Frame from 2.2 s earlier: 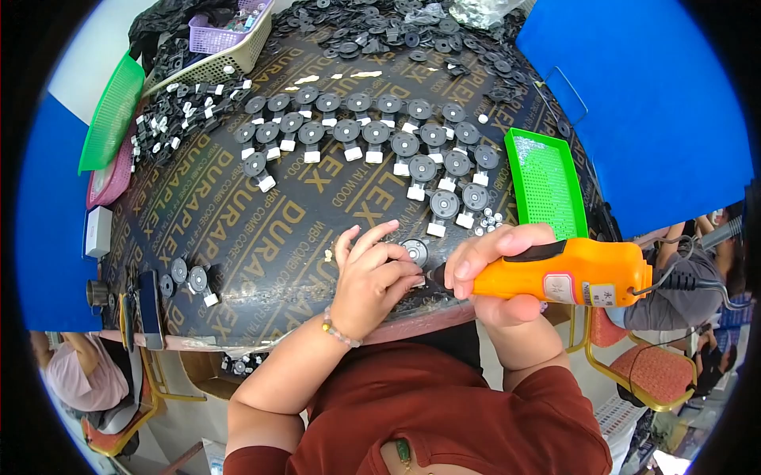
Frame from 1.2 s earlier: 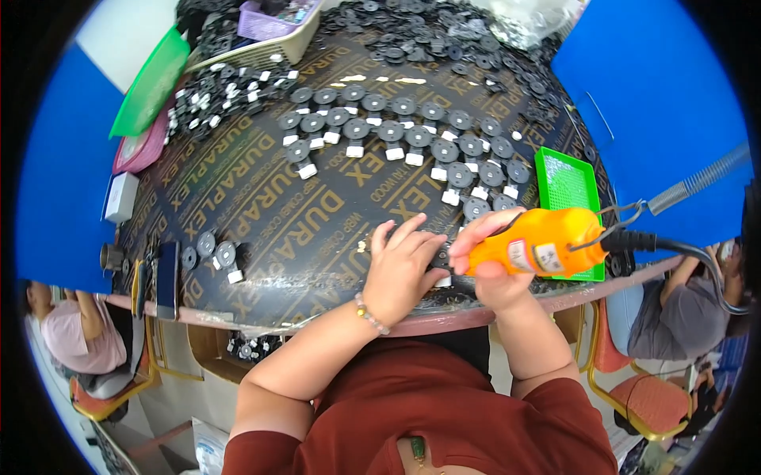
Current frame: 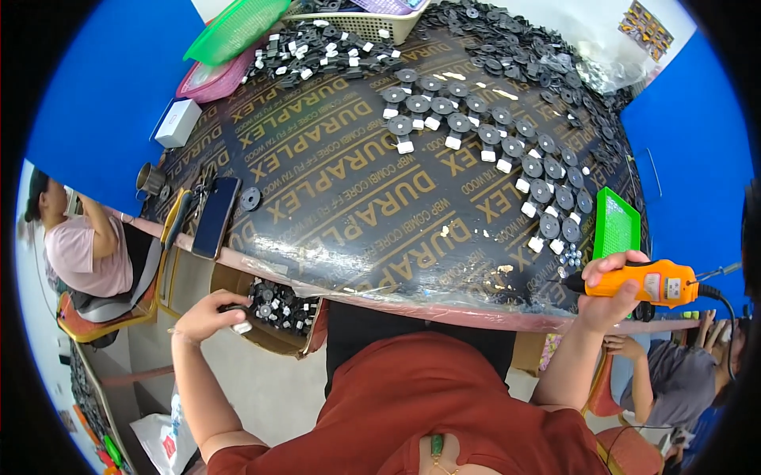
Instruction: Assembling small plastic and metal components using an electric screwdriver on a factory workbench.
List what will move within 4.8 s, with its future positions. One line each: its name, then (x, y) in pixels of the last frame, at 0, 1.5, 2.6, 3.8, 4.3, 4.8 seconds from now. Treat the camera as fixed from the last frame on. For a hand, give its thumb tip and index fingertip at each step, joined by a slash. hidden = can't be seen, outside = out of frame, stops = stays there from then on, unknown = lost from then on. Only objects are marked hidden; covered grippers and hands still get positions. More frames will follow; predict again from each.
orange electric screwdriver: (640, 283) (672, 251) (620, 247) (673, 254) (680, 265) (621, 258)
black wheel assembly with white tab: (401, 126) (501, 260) (507, 255) (512, 260) (511, 261) (509, 267)
left hand: (243, 319)/(245, 308) (485, 279)/(500, 250) (497, 276)/(508, 245) (502, 285)/(511, 246) (501, 284)/(508, 246) (499, 287)/(509, 254)
right hand: (635, 288)/(633, 250) (659, 237)/(662, 234) (597, 264)/(588, 219) (660, 238)/(663, 237) (669, 249)/(672, 243) (593, 280)/(580, 227)

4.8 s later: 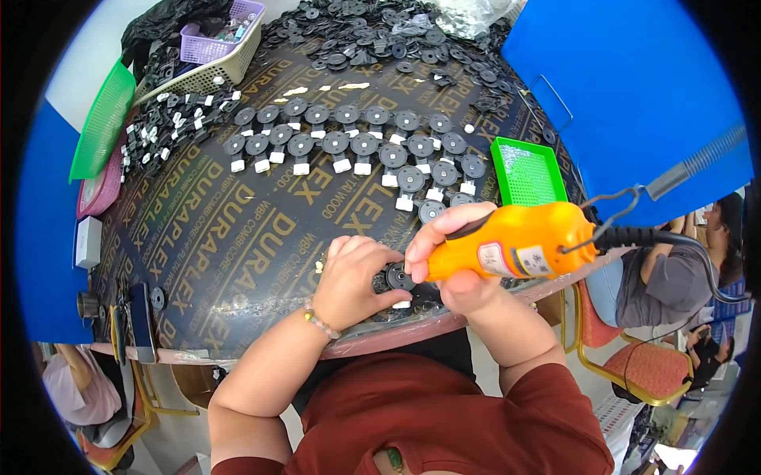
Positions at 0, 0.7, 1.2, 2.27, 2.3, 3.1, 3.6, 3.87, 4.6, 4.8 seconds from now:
orange electric screwdriver: (509, 243) (510, 221) (611, 181) (526, 261) (521, 260) (529, 270) (534, 276) (527, 266) (512, 256) (599, 264)
black wheel assembly with white tab: (400, 278) (403, 278) (404, 274) (404, 273) (402, 273) (402, 273) (401, 274) (404, 274) (382, 281) (231, 266)
left hand: (403, 297)/(398, 261) (404, 295)/(399, 263) (404, 294)/(395, 257) (404, 293)/(401, 257) (404, 293)/(401, 257) (398, 289)/(401, 281) (396, 286)/(395, 280) (404, 293)/(408, 265) (382, 290)/(380, 259) (255, 276)/(242, 249)
right hand: (466, 293)/(441, 221) (478, 255)/(456, 200) (590, 171)/(593, 165) (487, 308)/(464, 236) (483, 306)/(461, 236) unknown

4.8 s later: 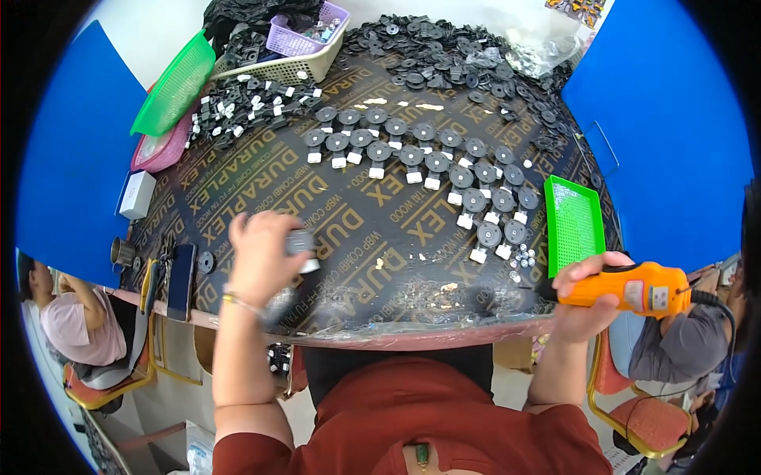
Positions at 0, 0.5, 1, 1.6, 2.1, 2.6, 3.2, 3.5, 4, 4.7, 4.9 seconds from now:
orange electric screwdriver: (624, 289) (621, 293) (640, 232) (652, 251) (564, 265) (547, 250) (645, 237) (643, 241) (599, 276) (545, 250) (607, 271)
black wheel assembly with white tab: (298, 243) (262, 251) (230, 257) stops
black wheel assembly with white tab: (315, 138) (310, 139) (414, 251) (448, 275) (455, 280) stops
left hand: (314, 260)/(307, 232) (315, 152)/(310, 140) (391, 264)/(405, 228) (439, 297)/(441, 262) (447, 299)/(450, 266) stops
right hand: (614, 305)/(609, 252) (603, 300)/(607, 253) (622, 222)/(627, 215) (634, 240)/(637, 226) (513, 297)/(513, 233) (499, 275)/(499, 235) (625, 226)/(630, 220) (624, 231)/(628, 224) (571, 314)/(559, 246) (492, 281)/(493, 233) (586, 279)/(573, 229)

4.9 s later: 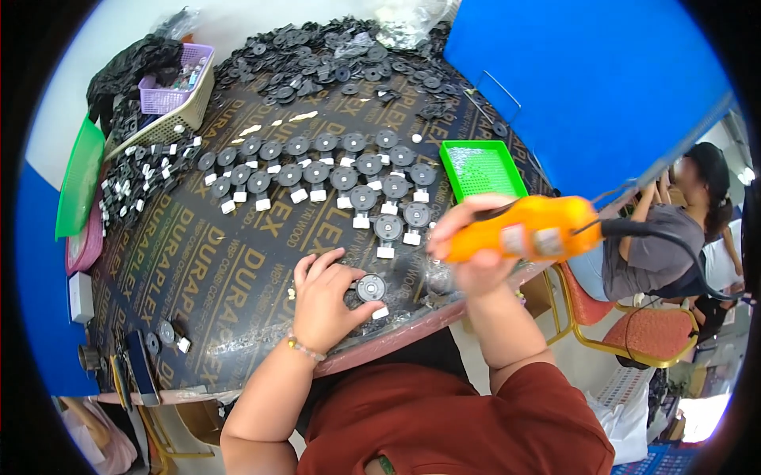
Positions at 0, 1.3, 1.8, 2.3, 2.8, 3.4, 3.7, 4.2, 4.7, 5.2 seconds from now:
orange electric screwdriver: (523, 233) (505, 266) (452, 268) (551, 249) (557, 232) (566, 178) (570, 184) (589, 199) (461, 239) (463, 228)
black wheel assembly with white tab: (370, 287) (374, 286) (373, 286) (226, 305) (207, 311) (187, 317) stops
black wheel assembly with white tab: (220, 186) (220, 186) (220, 186) (220, 186) (223, 184) (364, 286) (370, 287) (374, 287) stops
left hand: (376, 305)/(364, 276) (379, 303)/(372, 272) (380, 302)/(374, 272) (249, 313)/(230, 290) (229, 197)/(222, 190) (366, 307)/(362, 271) (374, 308)/(368, 271) (380, 306)/(369, 274) stops
right hand: (495, 252)/(470, 197) (475, 314)/(451, 242) (405, 321)/(393, 259) (548, 284)/(516, 224) (548, 260)/(524, 201) (540, 178)/(543, 165) (543, 184)/(545, 171) (576, 203)/(567, 174) (425, 293)/(404, 228) (428, 268)/(409, 221)

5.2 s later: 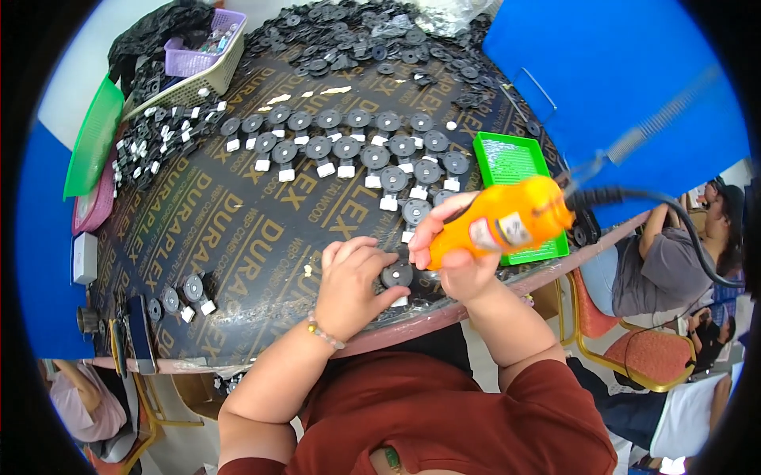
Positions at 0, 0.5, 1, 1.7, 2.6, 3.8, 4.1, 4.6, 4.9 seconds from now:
orange electric screwdriver: (499, 223) (597, 192) (605, 198) (496, 228) (508, 220) (601, 191) (613, 241) (514, 262) (506, 266)
right hand: (462, 261)/(443, 210) (573, 184)/(575, 174) (583, 191)/(585, 178) (456, 273)/(430, 214) (475, 256)/(449, 201) (575, 183)/(579, 175) (607, 253)/(592, 205) (479, 309)/(453, 244) (462, 310)/(444, 248)

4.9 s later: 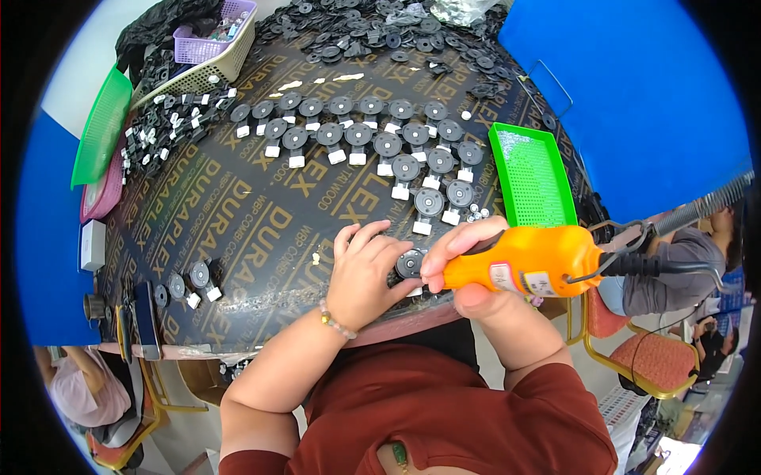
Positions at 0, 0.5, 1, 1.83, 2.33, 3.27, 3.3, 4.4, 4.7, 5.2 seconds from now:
orange electric screwdriver: (521, 262) (566, 246) (592, 242) (611, 172) (619, 181) (500, 215) (500, 217) (608, 169) (609, 171) (625, 184)
black wheel assembly with white tab: (410, 264) (340, 266) (215, 281) stops
black wheel assembly with white tab: (240, 113) (240, 113) (240, 113) (376, 267) (388, 262) (396, 259) (396, 258) (394, 265) stops
left hand: (410, 282)/(409, 248) (349, 282)/(339, 251) (230, 137)/(223, 121) (373, 288)/(374, 249) (388, 285)/(381, 244) (397, 279)/(390, 244) (397, 279)/(390, 244) (397, 282)/(389, 252) stops
right hand: (473, 307)/(457, 240) (548, 280)/(517, 205) (579, 269)/(567, 208) (585, 165)/(590, 155) (593, 169)/(600, 160) (447, 251)/(438, 192) (446, 253)/(438, 193) (577, 163)/(584, 152) (588, 160)/(593, 155) (602, 169)/(608, 163)

